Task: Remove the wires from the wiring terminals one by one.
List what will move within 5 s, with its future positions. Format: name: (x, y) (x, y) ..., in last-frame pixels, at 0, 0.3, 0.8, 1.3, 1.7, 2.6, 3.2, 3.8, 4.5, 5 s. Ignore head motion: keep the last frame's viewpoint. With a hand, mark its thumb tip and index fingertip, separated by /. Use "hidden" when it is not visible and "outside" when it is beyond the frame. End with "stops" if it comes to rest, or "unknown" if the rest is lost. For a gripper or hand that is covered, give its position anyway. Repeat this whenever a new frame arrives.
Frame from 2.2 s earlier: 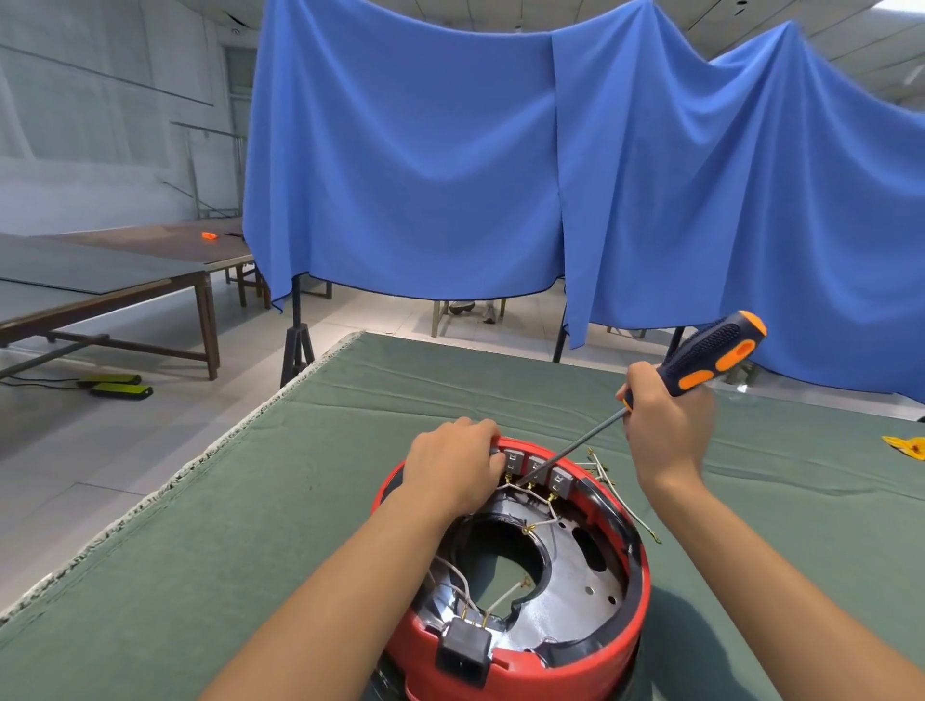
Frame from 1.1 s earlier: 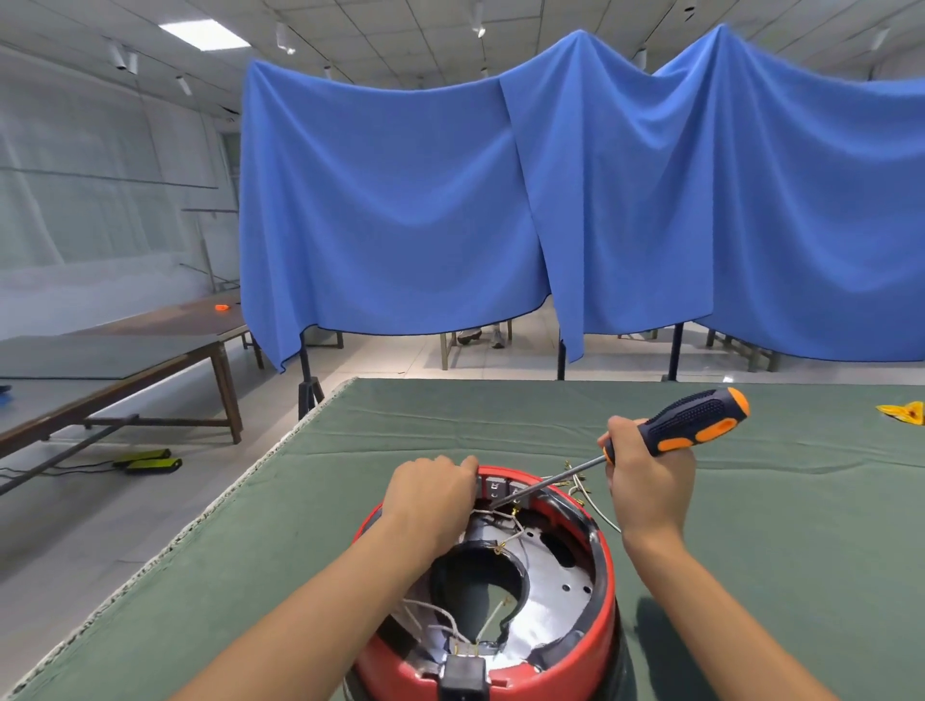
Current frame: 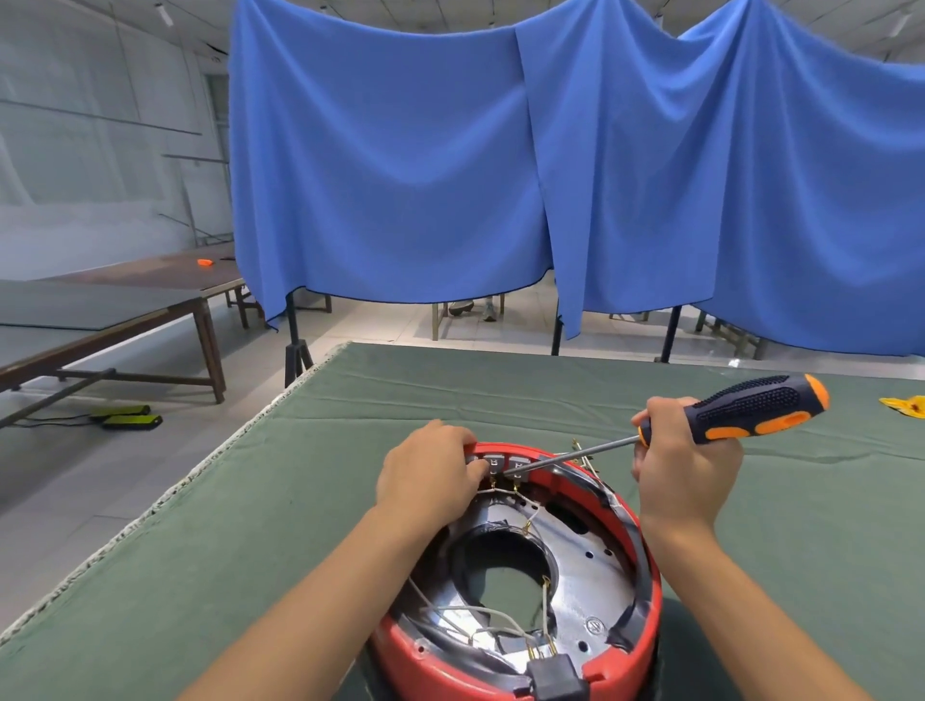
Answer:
screwdriver with black and orange handle: (662, 434) (654, 433) (632, 383) (620, 368) (632, 387) (640, 408) (567, 362) (637, 395) (620, 368) (635, 383)
right hand: (646, 408)/(644, 428) (638, 406)/(635, 433) (624, 364)/(614, 385) (613, 343)/(607, 364) (620, 365)/(617, 390) (614, 388)/(624, 418) (560, 336)/(563, 352) (622, 369)/(619, 395) (614, 346)/(606, 369) (625, 367)/(615, 387)

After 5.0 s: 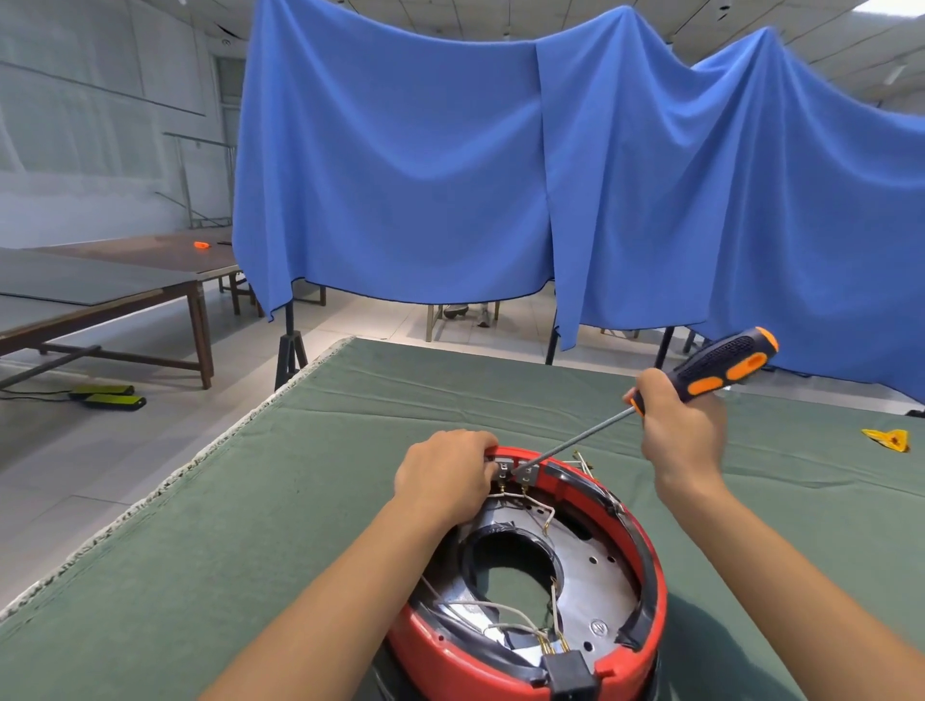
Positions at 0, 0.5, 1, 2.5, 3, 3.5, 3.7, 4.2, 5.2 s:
screwdriver with black and orange handle: (649, 399) (649, 410) (623, 376) (597, 404) (664, 433) (676, 452) (682, 453) (651, 420) (613, 368)
round red and black cooker base: (523, 582) (524, 589) (523, 582) (528, 597) stops
right hand: (640, 382)/(629, 402) (640, 393)/(638, 419) (620, 355)/(617, 371) (595, 383)/(595, 397) (653, 414)/(644, 432) (659, 428)/(654, 448) (667, 430)/(660, 449) (634, 404)/(633, 429) (608, 348)/(608, 359)

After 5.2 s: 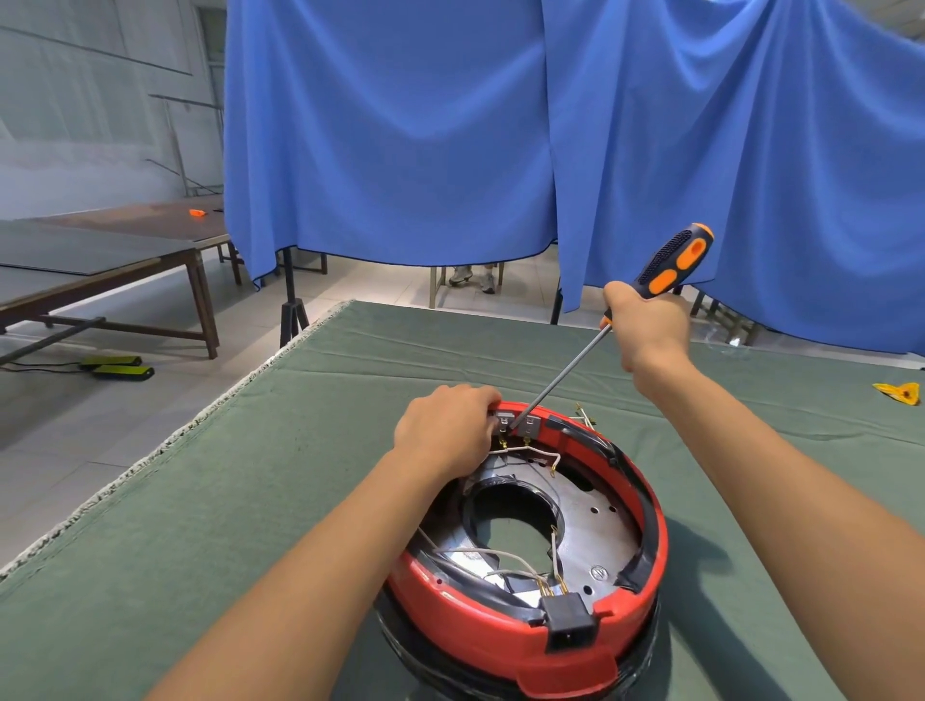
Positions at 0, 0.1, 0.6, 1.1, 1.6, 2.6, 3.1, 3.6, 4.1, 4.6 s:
screwdriver with black and orange handle: (616, 318) (616, 317) (593, 324) (642, 330) (646, 352) (699, 367) (692, 376) (655, 336) (657, 337) (668, 354)
left hand: (494, 404)/(497, 406) (494, 406)/(497, 405) (494, 405)/(496, 405) (492, 419)/(497, 400) (499, 432)/(501, 394) (507, 412)/(513, 401) stops
right hand: (612, 297)/(611, 308) (612, 298)/(611, 310) (583, 303)/(593, 318) (628, 311)/(633, 340) (628, 334)/(627, 359) (687, 346)/(681, 368) (680, 355)/(674, 377) (653, 314)/(648, 341) (659, 310)/(653, 330) (651, 339)/(660, 360)

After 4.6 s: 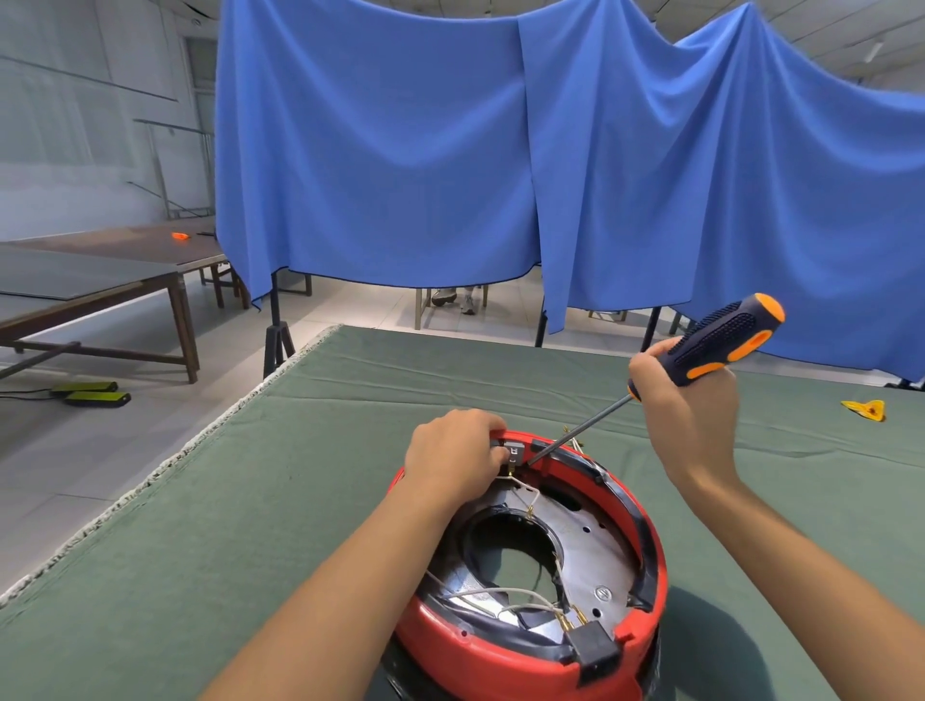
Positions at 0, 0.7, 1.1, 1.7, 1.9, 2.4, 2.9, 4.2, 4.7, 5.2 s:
screwdriver with black and orange handle: (650, 380) (655, 386) (654, 390) (625, 348) (625, 350) (651, 380) (648, 373) (712, 424) (647, 404) (653, 372)
round red and black cooker base: (526, 571) (518, 568) (520, 568) (521, 572) (524, 571) (527, 566) (527, 570) (502, 545) (534, 528) (523, 531)
left hand: (506, 437)/(505, 423) (504, 438)/(505, 422) (505, 439)/(504, 422) (503, 438)/(504, 422) (503, 438)/(502, 424) (504, 438)/(503, 426) (506, 437)/(501, 424) (466, 427)/(459, 423) (482, 432)/(465, 415) (504, 442)/(511, 399)
right hand: (635, 366)/(643, 386) (640, 370)/(645, 386) (637, 377)/(641, 397) (618, 330)/(619, 352) (621, 331)/(622, 346) (641, 363)/(639, 385) (645, 356)/(649, 373) (724, 379)/(721, 415) (638, 362)/(628, 390) (657, 371)/(629, 363)

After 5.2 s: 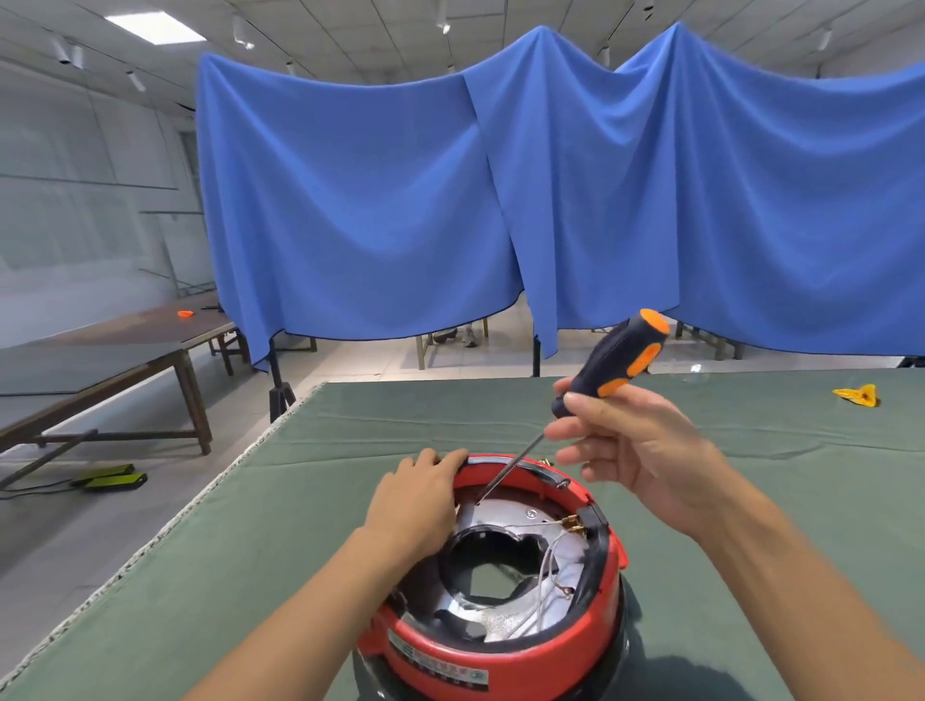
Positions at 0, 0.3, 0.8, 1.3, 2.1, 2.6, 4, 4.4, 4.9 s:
screwdriver with black and orange handle: (569, 405) (563, 402) (531, 452) (533, 467) (534, 502) (549, 507) (563, 457) (562, 475) (552, 472)
round red and black cooker base: (491, 578) (470, 595) (478, 596) (449, 605) (414, 587) stops
left hand: (463, 487)/(468, 441) (394, 496)/(405, 476) (473, 491)/(473, 438) (413, 517)/(411, 450) (403, 485)/(405, 435) (392, 489)/(401, 435) (403, 486)/(416, 436) (396, 486)/(417, 435) (394, 488)/(416, 432)
right hand: (566, 404)/(551, 397) (605, 358)/(550, 388) (537, 489)/(522, 453) (526, 485)/(531, 464) (512, 495)/(551, 510) (541, 498)/(575, 512) (555, 458)/(573, 458) (549, 482)/(563, 476) (535, 473)/(558, 469)

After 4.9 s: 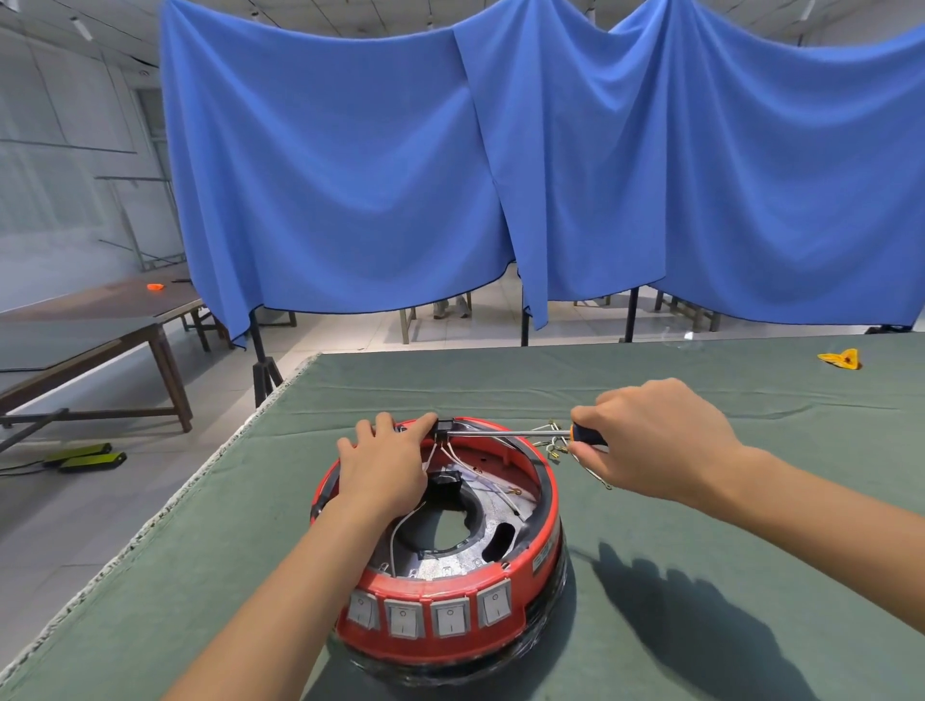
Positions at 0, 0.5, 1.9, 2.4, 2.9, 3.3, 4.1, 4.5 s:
screwdriver with black and orange handle: (575, 432) (580, 410) (577, 419) (578, 424) (573, 413) (587, 413) (547, 439) (549, 436)
white wire with brass connectors: (402, 520) (402, 520) (402, 520) (402, 520) (402, 520) (402, 520) (438, 462) (456, 432)
left hand: (411, 453)/(430, 398) (418, 451)/(430, 400) (413, 452)/(428, 400) (416, 451)/(429, 401) (416, 451)/(431, 400) (407, 450)/(411, 400) (436, 487)/(426, 492) (456, 430)/(452, 457)
right hand: (561, 433)/(580, 429) (576, 419)/(591, 412) (565, 419)/(585, 412) (566, 428)/(594, 427) (576, 422)/(591, 421) (582, 422)/(613, 426) (522, 467)/(546, 479) (509, 457)/(542, 469)

